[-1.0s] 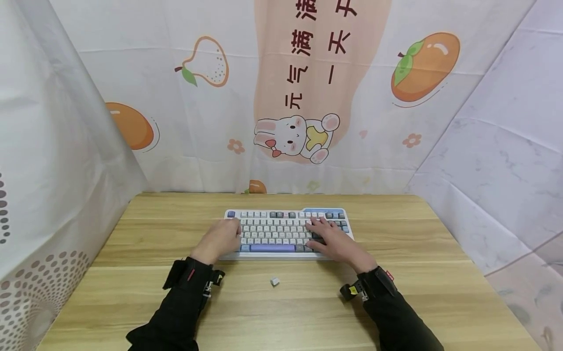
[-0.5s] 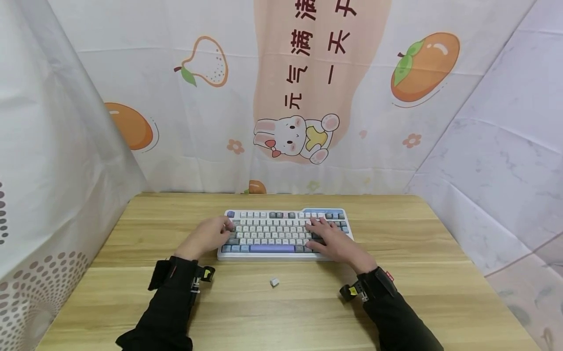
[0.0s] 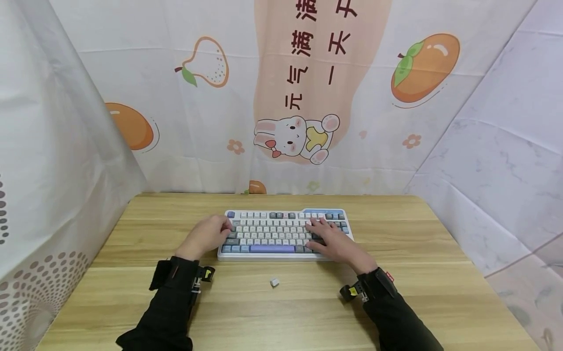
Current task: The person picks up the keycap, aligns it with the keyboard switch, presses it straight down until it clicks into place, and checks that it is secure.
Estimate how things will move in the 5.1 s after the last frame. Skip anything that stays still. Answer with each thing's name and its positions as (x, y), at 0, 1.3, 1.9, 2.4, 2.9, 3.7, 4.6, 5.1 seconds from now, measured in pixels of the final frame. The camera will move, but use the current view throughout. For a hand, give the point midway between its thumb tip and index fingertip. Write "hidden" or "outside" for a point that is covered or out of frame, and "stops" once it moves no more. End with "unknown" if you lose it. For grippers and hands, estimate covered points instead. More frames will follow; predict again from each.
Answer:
left hand: (233, 233) (234, 241) (241, 237) (239, 236) (237, 236) (236, 238) (235, 256) (237, 254)

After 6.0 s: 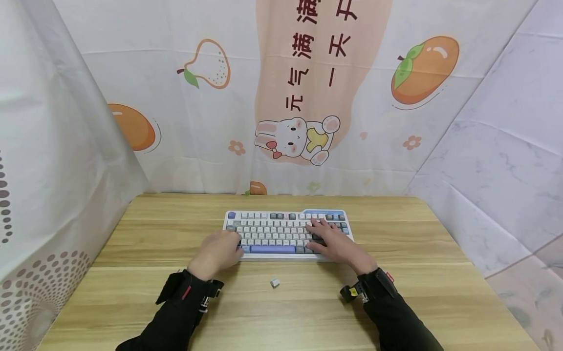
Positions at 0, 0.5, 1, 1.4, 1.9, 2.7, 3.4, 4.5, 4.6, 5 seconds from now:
small gray keycap: (275, 283) (275, 283) (275, 283) (275, 283) (275, 272) (270, 269) (265, 266) (265, 261) (265, 259) (261, 250)
left hand: (241, 254) (250, 248) (273, 256) (285, 271) (281, 281) unknown

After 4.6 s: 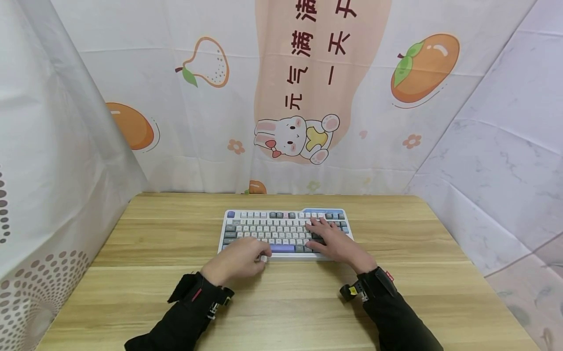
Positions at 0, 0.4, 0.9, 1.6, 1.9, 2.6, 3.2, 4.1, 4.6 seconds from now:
small gray keycap: (264, 258) (260, 250) (246, 236) (235, 220) hidden hidden hidden hidden hidden
left hand: (271, 262) (268, 253) (257, 239) (244, 221) (243, 222) (243, 223) (242, 222) (242, 224) (241, 231)

